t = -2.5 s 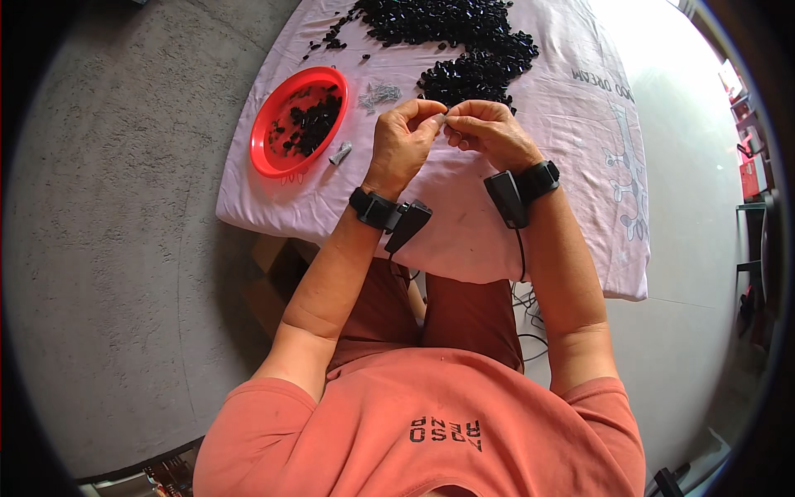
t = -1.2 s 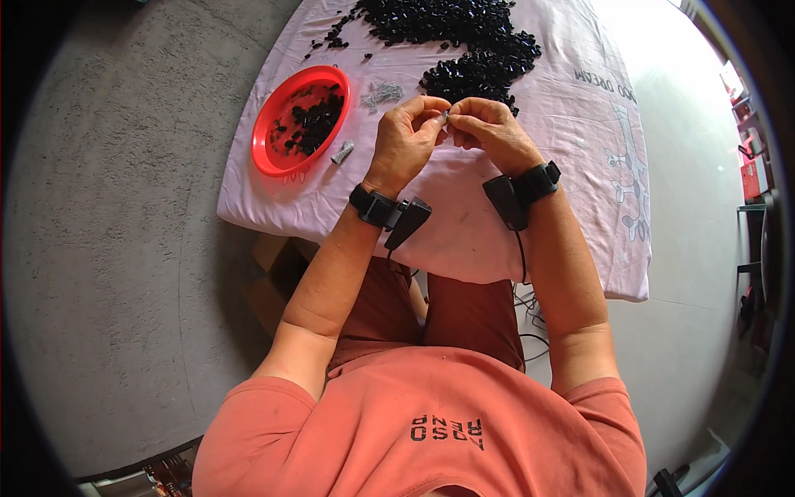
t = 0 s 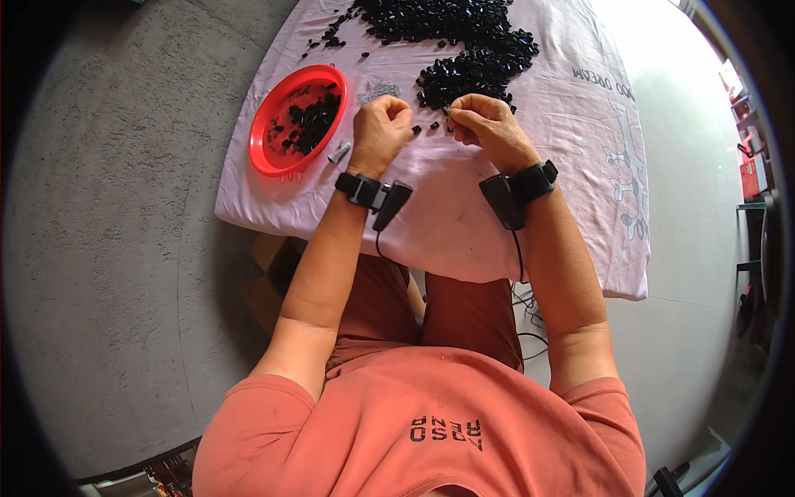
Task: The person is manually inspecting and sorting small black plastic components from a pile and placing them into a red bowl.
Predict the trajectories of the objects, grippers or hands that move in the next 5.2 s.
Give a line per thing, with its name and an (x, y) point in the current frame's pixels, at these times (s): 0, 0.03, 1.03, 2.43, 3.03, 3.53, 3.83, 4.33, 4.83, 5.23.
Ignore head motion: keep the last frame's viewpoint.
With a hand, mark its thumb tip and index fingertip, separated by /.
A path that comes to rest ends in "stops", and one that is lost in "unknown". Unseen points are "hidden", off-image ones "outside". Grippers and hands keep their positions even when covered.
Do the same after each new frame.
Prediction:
small black plastic clip half: (447, 111) (446, 110) (442, 114) (438, 111) (447, 115) (454, 119) (451, 120) (438, 118) (427, 116) (426, 119)
left hand: (413, 112)/(415, 114) (405, 113)/(405, 114) (434, 110)/(439, 108) (430, 105)/(433, 104) (450, 112)/(454, 110) (440, 106)/(444, 104) (439, 109)/(442, 107) (424, 111)/(427, 108) (415, 107)/(420, 104) (415, 111)/(417, 108)
right hand: (452, 112)/(451, 119) (452, 111)/(452, 118) (454, 108)/(440, 110) (445, 110)/(435, 107) (462, 118)/(456, 118) (461, 116)/(452, 110) (458, 119)/(449, 113) (447, 116)/(437, 111) (437, 118)/(429, 113) (434, 119)/(427, 115)

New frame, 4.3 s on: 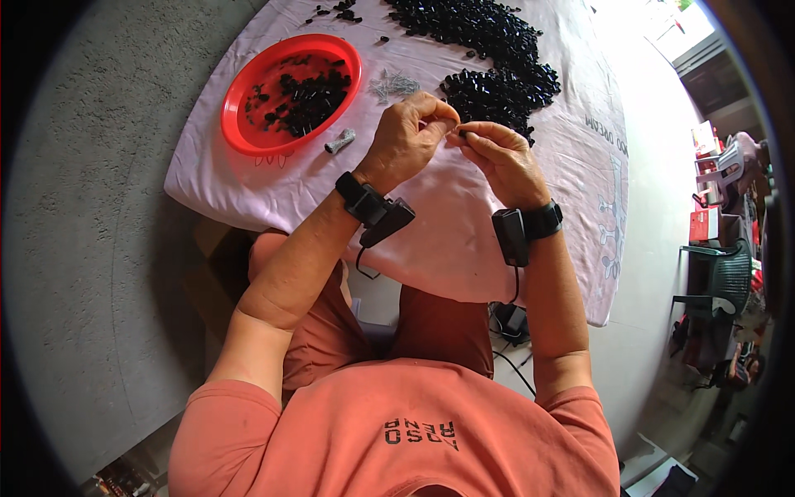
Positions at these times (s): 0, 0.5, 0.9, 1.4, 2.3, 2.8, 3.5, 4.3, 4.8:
small black plastic clip half: (461, 132) (448, 126) (448, 129) (450, 126) (456, 121) (450, 120) (448, 121) stops
small black plastic clip half: hidden (434, 139) (434, 139) (436, 133) (438, 123) stops
left hand: (451, 121)/(454, 120) (439, 114)/(445, 112) (440, 119)/(443, 116) (451, 121)/(456, 116) (433, 122)/(440, 119) (434, 113)/(442, 108) (438, 117)/(445, 110) (432, 120)/(437, 114) (434, 119)/(439, 115)
right hand: (472, 133)/(461, 124) (458, 131)/(449, 123) (457, 132)/(448, 125) (463, 128)/(453, 126) (464, 124)/(456, 123) (456, 126)/(449, 127) (454, 126)/(446, 126) (447, 130)/(442, 125) (448, 132)/(446, 123)

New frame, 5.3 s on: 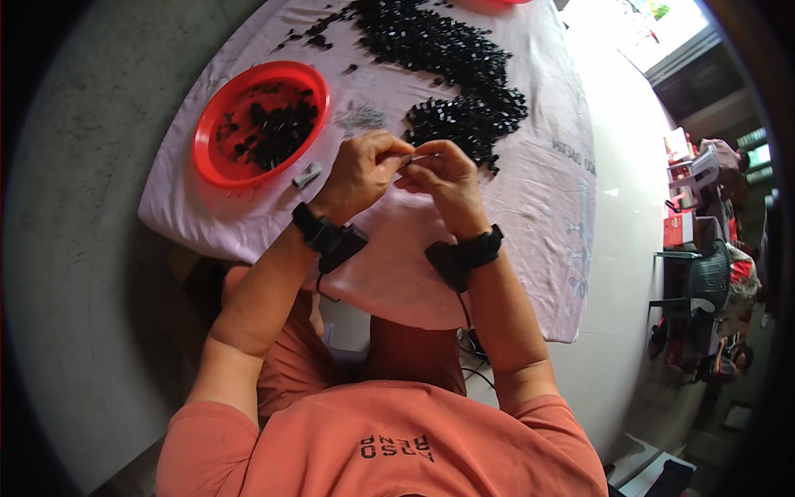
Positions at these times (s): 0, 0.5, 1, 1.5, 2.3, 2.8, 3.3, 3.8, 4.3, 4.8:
left hand: (399, 155)/(406, 152) (407, 173)/(413, 150) (405, 166)/(411, 150) (407, 163)/(415, 149) (323, 116)/(321, 103) (367, 139)/(374, 131) (368, 153)/(370, 150) (367, 158)/(372, 157) (400, 152)/(403, 149) (408, 158)/(409, 154)
right hand: (412, 166)/(414, 152) (418, 163)/(414, 144) (423, 156)/(417, 142) (418, 160)/(410, 145) (454, 153)/(452, 154) (457, 154)/(458, 146) (432, 165)/(429, 155) (428, 175)/(425, 164) (425, 162)/(414, 158) (418, 164)/(410, 164)

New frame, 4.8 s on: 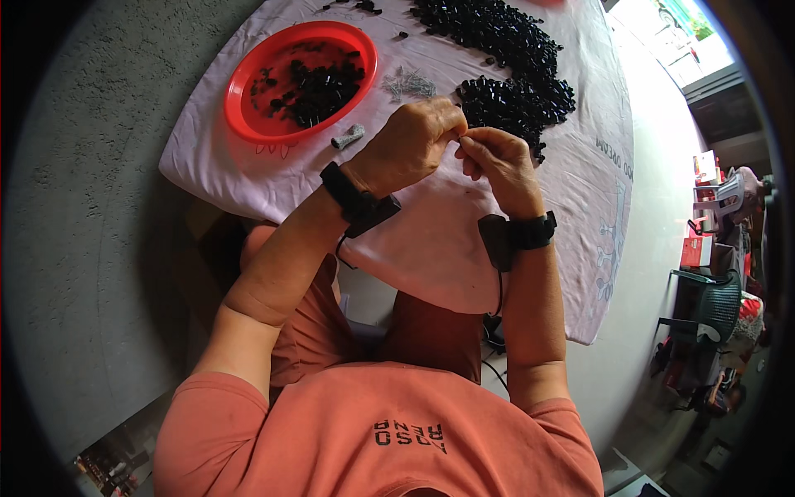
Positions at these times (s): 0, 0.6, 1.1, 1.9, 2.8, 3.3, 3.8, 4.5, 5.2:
small black plastic clip half: (461, 138) (506, 124) (521, 123) (511, 116) (484, 121) (476, 125) stops
small black plastic clip half: hidden hidden hidden (460, 141) (463, 124) (465, 113) (468, 119) stops
left hand: (457, 131)/(460, 128) (466, 153)/(480, 141) (454, 157)/(478, 144) (453, 137)/(464, 131) (460, 147)/(461, 142) (458, 109)/(464, 104) (464, 118)/(467, 112) stops
right hand: (466, 140)/(457, 139) (519, 122)/(505, 115) (534, 121)/(524, 109) (520, 118)/(514, 108) (497, 124)/(488, 118) (485, 127)/(474, 125) (479, 129)/(469, 128) (475, 130)/(466, 126) (473, 133)/(468, 125)

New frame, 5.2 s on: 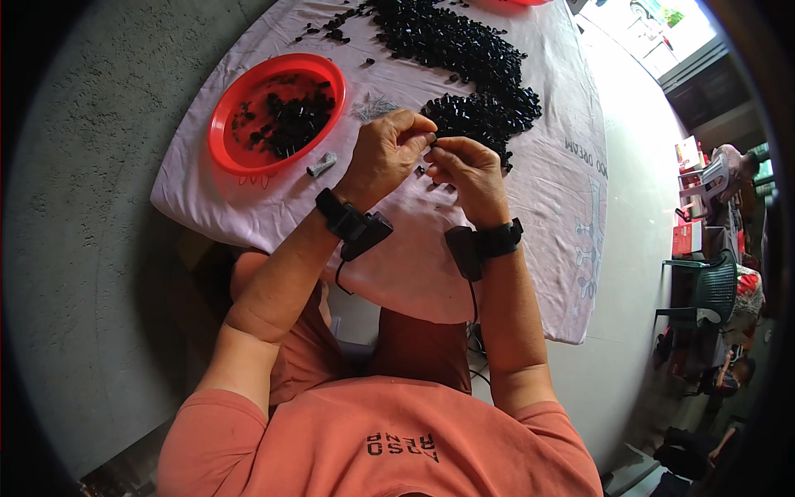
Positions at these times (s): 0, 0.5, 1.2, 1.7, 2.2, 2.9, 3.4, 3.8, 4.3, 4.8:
small black plastic clip half: (435, 142) (430, 144) (429, 148) (429, 151) (427, 148) (415, 138) (407, 131) hidden hidden hidden
small black plastic clip half: (430, 138) (427, 140) (426, 147) (425, 151) (423, 148) (412, 138) (404, 131) hidden hidden hidden
left hand: (425, 134)/(430, 127) (422, 137)/(425, 132) (421, 141)/(425, 137) (425, 161)/(437, 140) (420, 156)/(426, 140) (418, 159)/(427, 148) (408, 139)/(409, 123) (333, 109)/(329, 95) (354, 104)/(356, 97) (414, 165)/(423, 158)
right hand: (438, 149)/(433, 142) (435, 149)/(429, 144) (436, 150)/(431, 144) (434, 153)/(435, 143) (437, 150)/(433, 140) (431, 154)/(425, 154) (464, 139)/(456, 142) (469, 152)/(468, 152) (460, 169)/(457, 157) (455, 166)/(455, 157)

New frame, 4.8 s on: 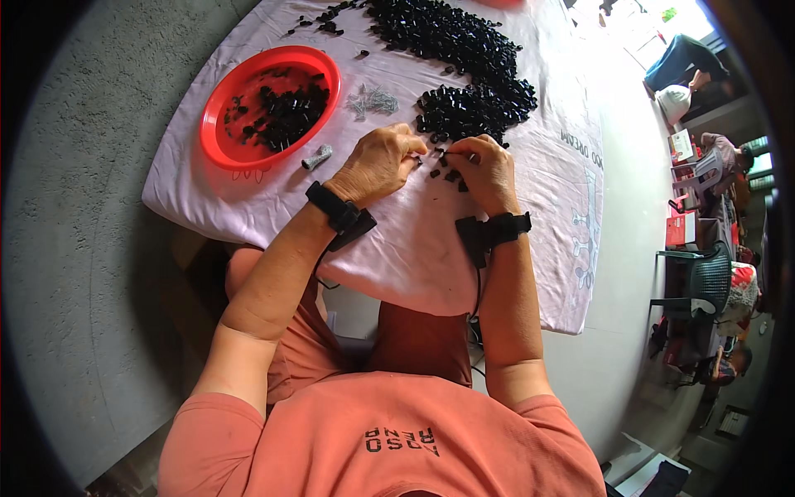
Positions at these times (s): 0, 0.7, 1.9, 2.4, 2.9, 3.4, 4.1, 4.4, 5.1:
small black plastic clip half: (417, 160) (422, 151) (439, 136) (438, 139) (429, 142) (424, 146) (456, 131) (469, 124) (462, 127)
tiny metal spring: hidden hidden hidden hidden (424, 139) (421, 145) (458, 127) (472, 121) (464, 124)
left hand: (412, 157)/(420, 150) (411, 149)/(416, 145) (358, 126)/(362, 123) (374, 132)/(379, 128) (414, 137)/(420, 131) (412, 138)/(420, 136) (424, 138)/(431, 132) (419, 150)/(433, 141) (421, 155)/(434, 150)
right hand: (453, 158)/(453, 150) (449, 148)/(446, 140) (446, 136)/(436, 136) (439, 144)/(431, 137) (435, 148)/(425, 140) (430, 152)/(422, 145) (436, 146)/(429, 145) (472, 128)/(465, 125) (469, 130)/(461, 125)

